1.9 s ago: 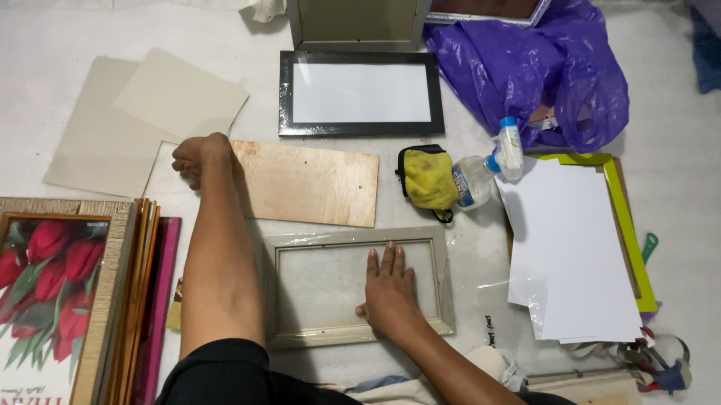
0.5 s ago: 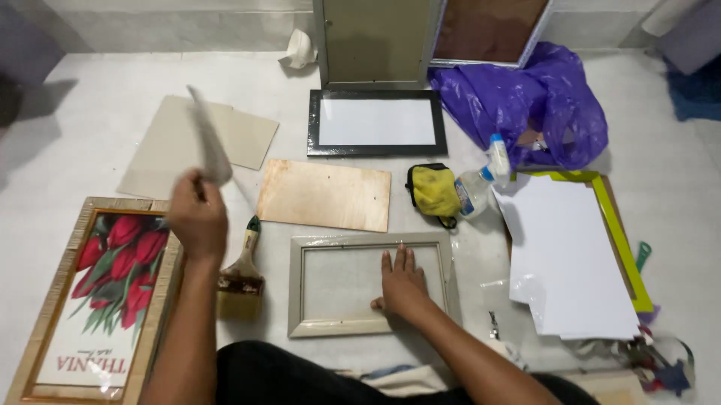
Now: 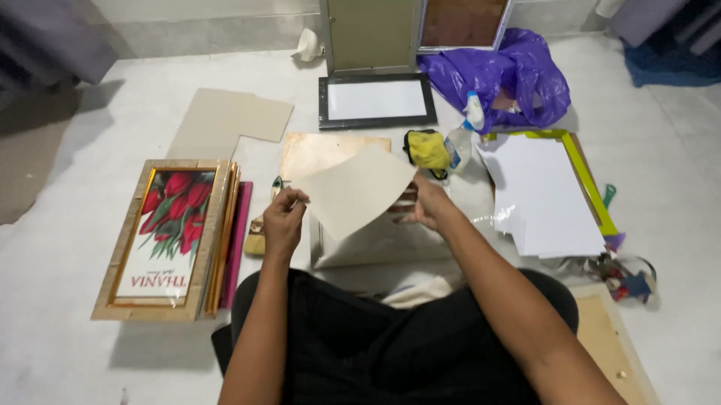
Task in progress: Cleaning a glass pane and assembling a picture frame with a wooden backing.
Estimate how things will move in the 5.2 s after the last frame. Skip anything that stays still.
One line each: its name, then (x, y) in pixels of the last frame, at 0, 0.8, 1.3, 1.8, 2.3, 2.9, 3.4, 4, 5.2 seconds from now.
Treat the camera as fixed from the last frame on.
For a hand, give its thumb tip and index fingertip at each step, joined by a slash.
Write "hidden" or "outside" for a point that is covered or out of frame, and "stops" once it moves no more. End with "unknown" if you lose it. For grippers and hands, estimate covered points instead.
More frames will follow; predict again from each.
beige cardboard sheet: (355, 191) (371, 229) (366, 208) (368, 216) (367, 216) (365, 220) (364, 220) (363, 220) (368, 225)
left hand: (303, 205)/(307, 201) (314, 221)/(322, 209) (321, 207)/(320, 195) (329, 218)/(321, 217) (327, 219)/(322, 215) (327, 225)/(318, 227) (327, 222)/(316, 227) (325, 221)/(315, 227) (311, 196)/(288, 191)
right hand: (412, 165)/(400, 183) (421, 208)/(419, 185) (412, 201)/(413, 173) (411, 211)/(416, 193) (414, 211)/(412, 194) (407, 223)/(412, 201) (402, 234)/(409, 204) (402, 232)/(407, 202) (395, 225)/(405, 212)

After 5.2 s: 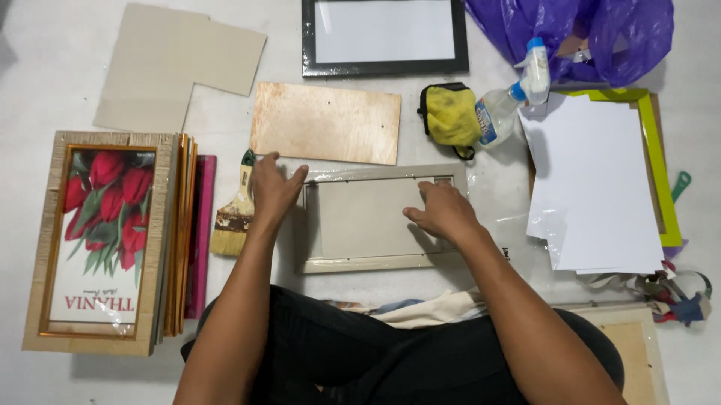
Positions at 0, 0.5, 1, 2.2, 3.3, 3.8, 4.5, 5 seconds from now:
plywood backing board: (326, 124) (326, 124) (328, 122) (308, 125) (320, 123) stops
clear plastic sheet with black lettering: (492, 208) (492, 208) (492, 208) (492, 208) (498, 207) (470, 195) (393, 227) (388, 216)
left hand: (304, 168)/(276, 156) (310, 146)/(255, 122) (309, 140)/(254, 113) (248, 159)/(244, 150) (550, 256)/(556, 205) (424, 207)/(428, 182) (386, 209)/(377, 206) (379, 184)/(374, 187)
right hand: (409, 211)/(423, 187) (407, 213)/(418, 188) (407, 213)/(417, 188) (457, 164)/(469, 148) (430, 158)/(427, 149) (431, 161)/(428, 152) (414, 196)/(410, 187) (414, 203)/(396, 177)

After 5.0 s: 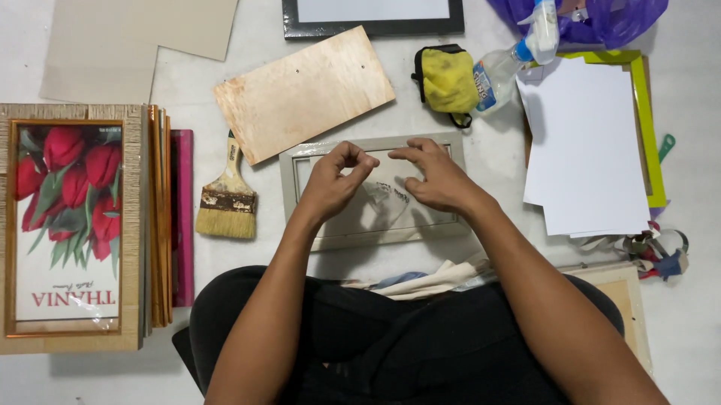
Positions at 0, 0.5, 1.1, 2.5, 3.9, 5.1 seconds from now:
clear plastic sheet with black lettering: (381, 197) (378, 194) (370, 188) (372, 186) (373, 187) (365, 190)
left hand: (373, 163)/(367, 166) (345, 182)/(347, 175) (322, 163)/(316, 164) (322, 186)/(274, 171) (317, 184)/(275, 168) (314, 194)/(278, 171)
right hand: (409, 183)/(389, 156) (411, 170)/(406, 159) (423, 160)/(421, 144) (452, 179)/(469, 157) (456, 187)/(471, 179) (401, 222)/(394, 165)

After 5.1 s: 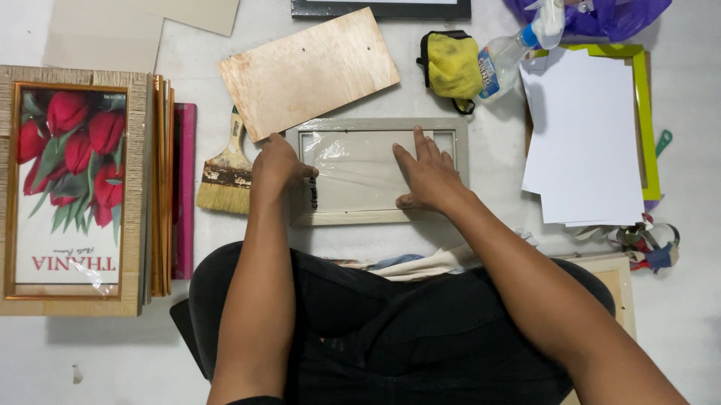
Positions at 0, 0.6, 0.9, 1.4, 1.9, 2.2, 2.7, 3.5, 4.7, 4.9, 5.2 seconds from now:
plywood backing board: (309, 73) (309, 73) (309, 73) (309, 73) (310, 70) (311, 69) (310, 66) (326, 48) (389, 96) (388, 120) (389, 149)
clear plastic sheet with black lettering: (367, 171) (383, 166) (385, 165) (381, 168) (383, 174) stops
left hand: (315, 173)/(279, 149) (365, 194)/(370, 141) (354, 181)/(363, 147) (335, 135)/(313, 116) (280, 117)/(242, 122) (273, 116)/(238, 123) (248, 104)/(247, 104) (236, 101)/(241, 102) (288, 95)/(284, 85) (299, 104)/(297, 104) (313, 134)/(300, 130)
right hand: (402, 204)/(397, 147) (400, 205)/(392, 149) (398, 206)/(392, 148) (396, 202)/(392, 150) (396, 202)/(393, 151) (396, 202)/(393, 151) (396, 202)/(393, 151) (394, 183)/(397, 129) (475, 89)/(484, 84) (459, 106)/(485, 81) (447, 138)/(469, 116)

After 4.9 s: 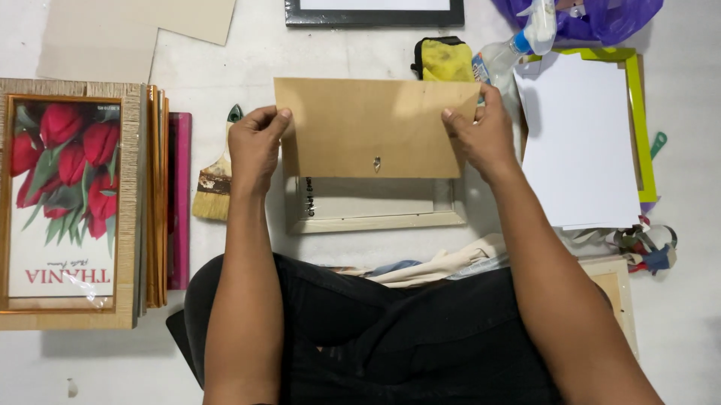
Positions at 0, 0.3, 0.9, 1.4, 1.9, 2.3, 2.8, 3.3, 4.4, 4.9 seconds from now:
plywood backing board: (376, 127) (380, 155) (387, 183) (399, 178) (407, 166) (403, 170) (401, 173) (403, 175) (391, 178) (384, 177)
left hand: (287, 112)/(285, 112) (303, 142)/(290, 138) (307, 171)/(298, 173) (321, 170)/(311, 171) (325, 163)/(320, 161) (322, 164)/(317, 162) (300, 150)/(276, 146) (308, 163)/(274, 146) (321, 176)/(280, 149) (319, 179)/(280, 145)
right hand: (446, 112)/(471, 87) (436, 144)/(458, 122) (440, 174)/(463, 158) (449, 163)/(480, 151) (469, 148)/(480, 147) (457, 159)/(479, 153) (453, 164)/(474, 154) (456, 165)/(476, 156) (448, 176)/(461, 161) (444, 165)/(461, 151)

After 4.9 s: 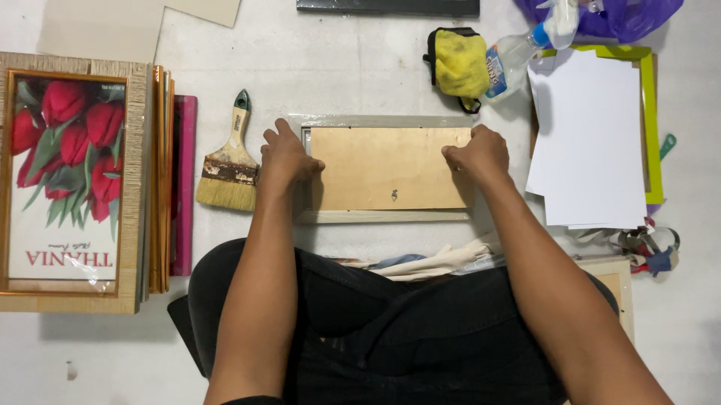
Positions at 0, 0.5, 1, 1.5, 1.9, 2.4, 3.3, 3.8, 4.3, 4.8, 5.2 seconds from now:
plywood backing board: (391, 169) (383, 169) (384, 169) (383, 168) (382, 167) (384, 167) (380, 160) stops
left hand: (324, 169)/(284, 132) (315, 168)/(284, 133) (314, 167)/(286, 134) (316, 164)/(287, 133) (315, 163)/(287, 133) (316, 162)/(287, 132) (321, 160)/(283, 131) (362, 173)/(348, 113) (388, 197)/(387, 159) (391, 200)/(387, 158) (390, 188)/(388, 153)
right hand: (452, 158)/(470, 145) (443, 159)/(460, 153) (440, 160)/(459, 140) (442, 163)/(458, 134) (451, 182)/(476, 131) (467, 182)/(491, 147) (451, 178)/(474, 145) (447, 176)/(474, 144) (454, 171)/(475, 144) (462, 175)/(465, 165) (462, 179)/(467, 162)

